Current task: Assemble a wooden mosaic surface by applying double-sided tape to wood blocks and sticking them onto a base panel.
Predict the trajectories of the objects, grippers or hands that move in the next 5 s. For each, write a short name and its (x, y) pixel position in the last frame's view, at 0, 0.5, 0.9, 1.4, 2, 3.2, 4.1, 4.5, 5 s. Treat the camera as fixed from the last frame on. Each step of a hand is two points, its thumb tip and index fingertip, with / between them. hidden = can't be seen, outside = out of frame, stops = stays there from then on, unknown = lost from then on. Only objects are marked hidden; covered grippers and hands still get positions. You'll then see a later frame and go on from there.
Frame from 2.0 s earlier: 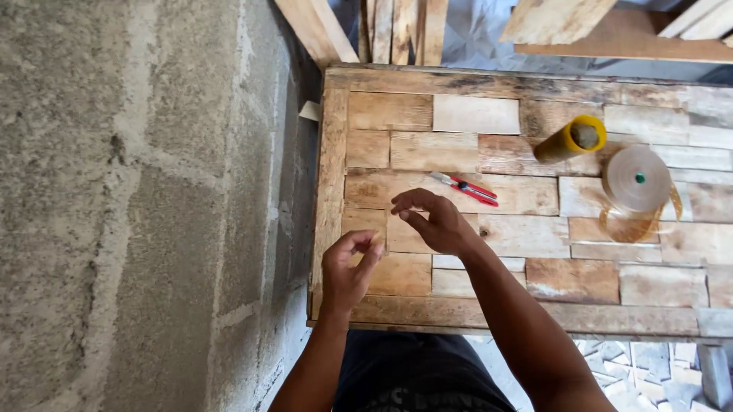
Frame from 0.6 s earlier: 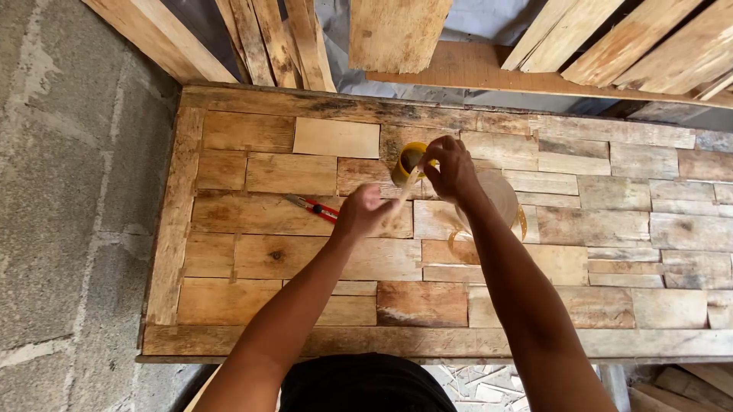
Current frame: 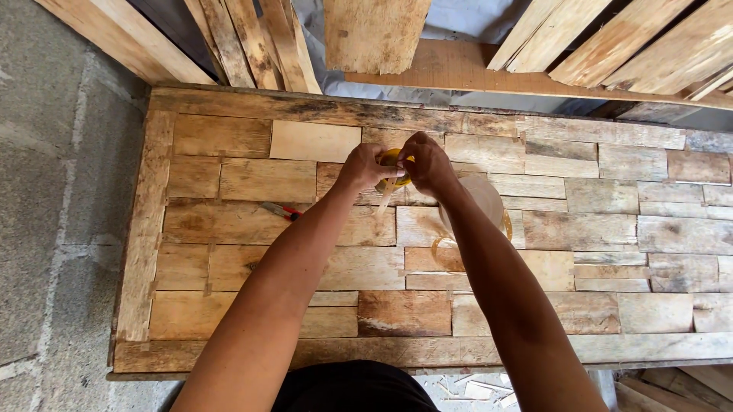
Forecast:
red utility knife: (287, 213) (287, 213) (287, 213) (287, 213) (287, 213) (287, 213) (292, 219) (295, 215) (366, 266)
strip of tan tape: (389, 191) (396, 168) (404, 157) (449, 104) (413, 177) (387, 180) outside outside (198, 385)
left hand: (401, 178)/(390, 165) (403, 175)/(391, 162) (405, 177)/(390, 162) (402, 178)/(386, 159) (406, 185)/(411, 177) (387, 184)/(390, 192) outside outside (188, 394)/(191, 389)
right hand: (403, 163)/(402, 163) (408, 140)/(411, 145) (431, 113)/(430, 122) (508, 64)/(498, 68) (418, 172)/(417, 169) (400, 153)/(408, 144) (299, 232)/(302, 218) (308, 211)/(318, 209) (373, 277)/(389, 273)

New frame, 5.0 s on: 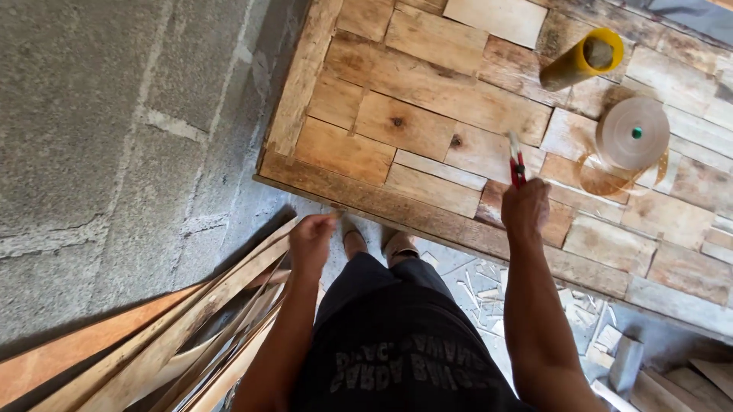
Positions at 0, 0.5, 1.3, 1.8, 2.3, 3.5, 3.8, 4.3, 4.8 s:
red utility knife: (518, 169) (550, 218) stops
strip of tan tape: (337, 215) hidden hidden (388, 198) (389, 191) (387, 183) (385, 186) (388, 185) (386, 191)
left hand: (329, 219)/(329, 217) (386, 205)/(382, 197) (384, 203)/(381, 191) (383, 200)/(380, 200) (389, 190)/(388, 196) (386, 183)/(388, 200) stops
right hand: (513, 186)/(530, 187) (538, 230)/(558, 237) (437, 203)/(441, 188) (394, 198)/(392, 192) (396, 184)/(395, 181) (391, 175)/(400, 170) (382, 182)/(402, 173) (386, 178)/(403, 175) (388, 184)/(403, 173)

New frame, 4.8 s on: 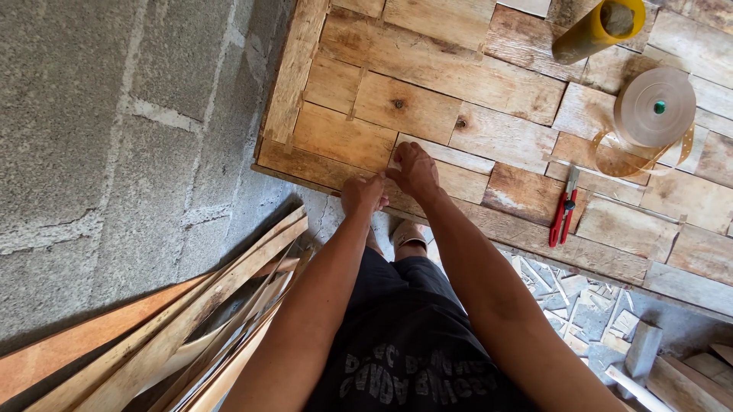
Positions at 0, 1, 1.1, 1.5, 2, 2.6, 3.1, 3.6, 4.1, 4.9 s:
red utility knife: (566, 207) (570, 204) (570, 204) (442, 202) (408, 192) (409, 196) (411, 195) (551, 213) stops
strip of tan tape: (383, 179) (374, 203) (372, 203) (371, 205) (371, 203) (372, 200) (369, 198) (297, 196) (296, 206) (349, 224)
left hand: (383, 170)/(382, 187) (381, 178)/(382, 184) (380, 178)/(382, 184) (381, 178)/(383, 183) (380, 178)/(382, 182) (379, 178)/(382, 181) (374, 179)/(377, 182) (299, 200)/(299, 198) (297, 206)/(298, 211) (344, 208)/(346, 204)
right hand: (384, 170)/(400, 159) (555, 209)/(569, 208) (557, 206)/(571, 208) (439, 208)/(442, 201) (413, 200)/(414, 191) (410, 205)/(414, 192) (418, 205)/(418, 196) (540, 220)/(563, 216) (413, 194)/(419, 191) (394, 190)/(396, 186)

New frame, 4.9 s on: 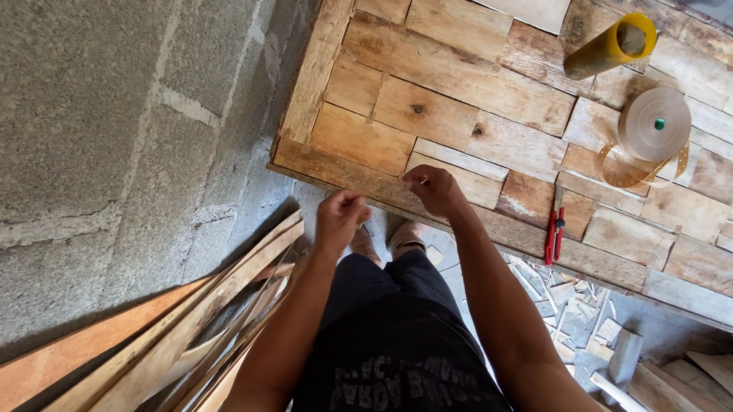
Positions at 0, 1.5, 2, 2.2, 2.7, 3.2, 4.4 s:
strip of tan tape: (364, 214) (411, 154) (410, 142) stops
left hand: (361, 198)/(362, 194) (414, 161)/(411, 165) (411, 143)/(408, 154) (412, 140)/(406, 154) (405, 144)/(401, 153) (410, 142)/(401, 153) (412, 140)/(404, 160)
right hand: (410, 183)/(411, 180) (422, 148)/(423, 149) (418, 134)/(417, 133) (417, 136)/(416, 134) (413, 136)/(416, 134) (419, 134)/(429, 130) (409, 142)/(427, 127)

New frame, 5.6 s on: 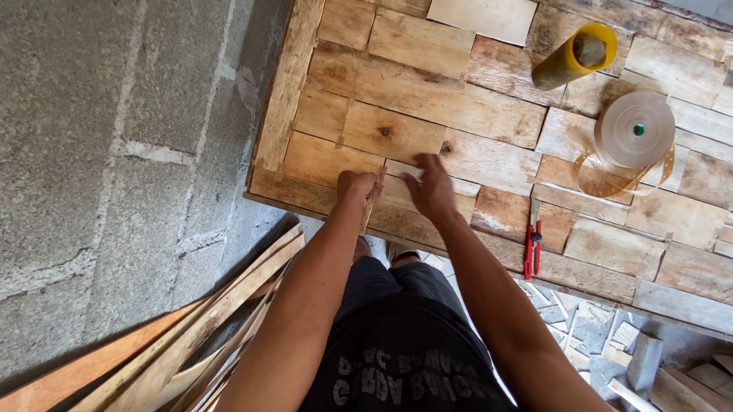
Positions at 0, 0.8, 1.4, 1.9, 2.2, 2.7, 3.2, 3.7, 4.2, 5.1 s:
red utility knife: (534, 238) (532, 230) (416, 189) (400, 190) (398, 189) (396, 189) (397, 188) (492, 199) (507, 217) (507, 217)
strip of tan tape: (372, 203) (367, 206) (367, 209) (367, 211) (366, 210) (368, 209) (368, 208) (331, 217) (294, 243) (331, 210)
left hand: (377, 176)/(377, 182) (375, 179)/(375, 184) (375, 179)/(375, 186) (371, 177)/(373, 180) (372, 176)/(375, 179) (373, 177)/(375, 181) (374, 177)/(373, 183) (320, 182)/(320, 183) (288, 222)/(284, 220) (307, 194)/(328, 190)
right hand: (402, 175)/(413, 159) (523, 228)/(535, 226) (407, 192)/(413, 180) (399, 197)/(397, 178) (395, 195)/(392, 178) (395, 197)/(393, 181) (397, 199)/(394, 181) (483, 213)/(501, 194) (448, 203)/(462, 198) (358, 194)/(360, 179)

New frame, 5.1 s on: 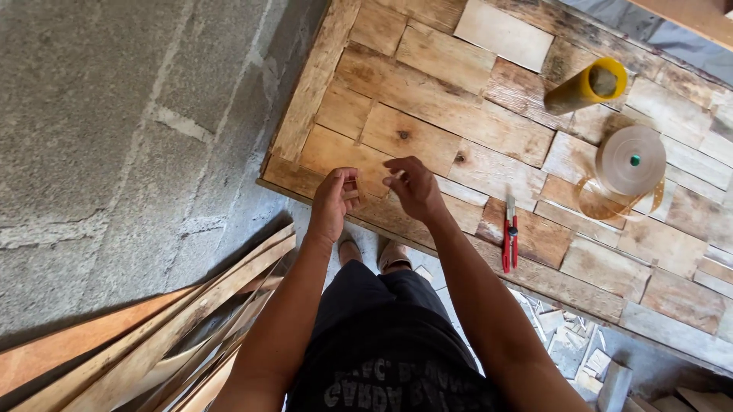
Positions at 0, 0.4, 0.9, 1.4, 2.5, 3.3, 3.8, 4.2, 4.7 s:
strip of tan tape: (356, 191) (380, 192) (384, 215) (387, 214) (399, 157) stops
left hand: (337, 173)/(355, 173) (363, 172)/(379, 178) (355, 158)/(373, 176) (393, 186)/(395, 184) (403, 153)/(398, 171) (402, 153)/(398, 175) (401, 154)/(396, 173) (399, 159)/(393, 176) (401, 153)/(391, 176)
right hand: (384, 178)/(388, 165) (387, 178)/(389, 175) (386, 220)/(387, 216) (406, 190)/(406, 189) (406, 148)/(402, 151) (407, 150)/(401, 153) (403, 151)/(414, 141) stops

